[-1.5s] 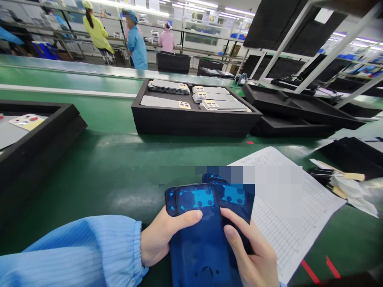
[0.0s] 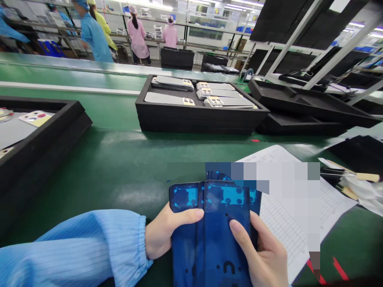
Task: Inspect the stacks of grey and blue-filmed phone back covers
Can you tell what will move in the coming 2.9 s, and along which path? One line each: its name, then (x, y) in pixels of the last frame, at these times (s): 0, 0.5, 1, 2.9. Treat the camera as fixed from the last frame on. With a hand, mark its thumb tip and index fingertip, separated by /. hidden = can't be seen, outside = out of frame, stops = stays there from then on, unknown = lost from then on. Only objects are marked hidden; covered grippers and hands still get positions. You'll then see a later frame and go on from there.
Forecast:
stack of blue-filmed grey phone back covers: (214, 231) (220, 223) (207, 225) (210, 222)
left hand: (205, 212)/(211, 198) (185, 181)/(193, 181) (197, 197)/(197, 190) (192, 194)/(212, 205)
right hand: (232, 220)/(230, 211) (255, 216)/(256, 209) (233, 222)/(239, 195) unknown

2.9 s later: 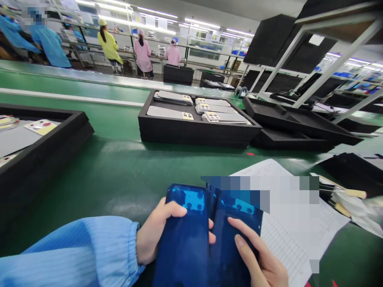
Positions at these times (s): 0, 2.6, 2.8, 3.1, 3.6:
stack of blue-filmed grey phone back covers: (206, 238) (213, 242) stops
left hand: (189, 208)/(209, 220) (209, 241)/(207, 222) (210, 242)/(209, 220) (209, 242)/(209, 220) (206, 237)/(208, 223)

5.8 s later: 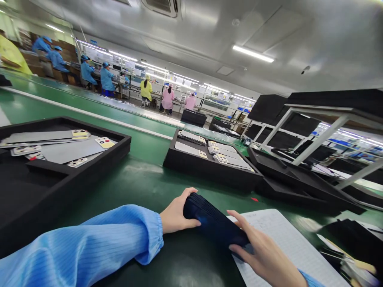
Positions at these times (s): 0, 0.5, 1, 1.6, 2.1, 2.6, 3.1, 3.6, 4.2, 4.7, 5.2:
stack of blue-filmed grey phone back covers: (215, 222) (222, 233) (216, 225) (218, 218) (222, 233) (221, 232) (217, 215) (193, 220) (206, 219) (212, 219) (210, 225)
left hand: (200, 225)/(199, 194) (201, 233)/(202, 206) (195, 228)/(195, 212) (207, 216)/(211, 200) (208, 230)/(216, 210) (213, 229)/(220, 212) (213, 220)/(209, 194) (222, 250)/(216, 218) (223, 239)/(223, 229) (212, 196)/(208, 175) (207, 190)/(212, 183)
right hand: (236, 241)/(228, 213) (236, 246)/(240, 236) (231, 241)/(226, 233) (228, 217)/(222, 211) (218, 225)/(213, 215) (219, 229)/(213, 218) (224, 230)/(217, 236) (209, 247)/(202, 216) (209, 264)/(205, 210) (212, 262)/(206, 213) (215, 256)/(206, 211)

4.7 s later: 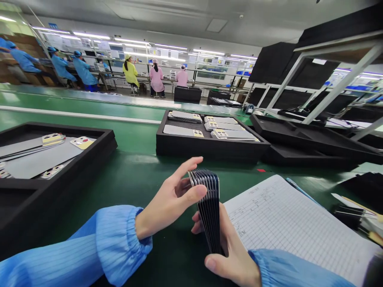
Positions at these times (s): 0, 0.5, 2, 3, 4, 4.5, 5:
stack of blue-filmed grey phone back covers: (209, 209) (207, 216) (205, 221) (199, 224) (171, 251) (184, 224) (193, 205)
left hand: (204, 184)/(199, 158) (198, 177)/(205, 167) (200, 181)/(204, 170) (206, 190)/(200, 174) (199, 189)/(207, 195) unknown
right hand: (211, 259)/(205, 198) (214, 253)/(204, 196) (212, 268)/(203, 200) (206, 276)/(204, 201) (209, 249)/(202, 211) unknown

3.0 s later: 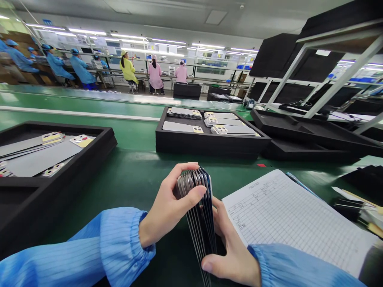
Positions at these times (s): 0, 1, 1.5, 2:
stack of blue-filmed grey phone back covers: (199, 219) (172, 246) (185, 220) (193, 202)
left hand: (205, 186)/(199, 170) (198, 186)/(206, 191) unknown
right hand: (206, 268)/(203, 197) (209, 244)/(202, 207) unknown

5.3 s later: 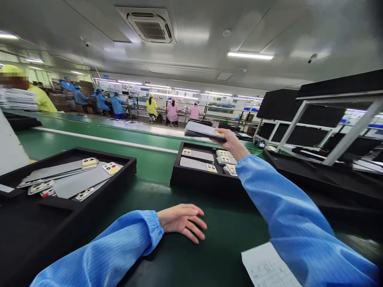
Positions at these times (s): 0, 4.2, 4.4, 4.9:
left hand: (199, 211)/(204, 211) outside outside outside

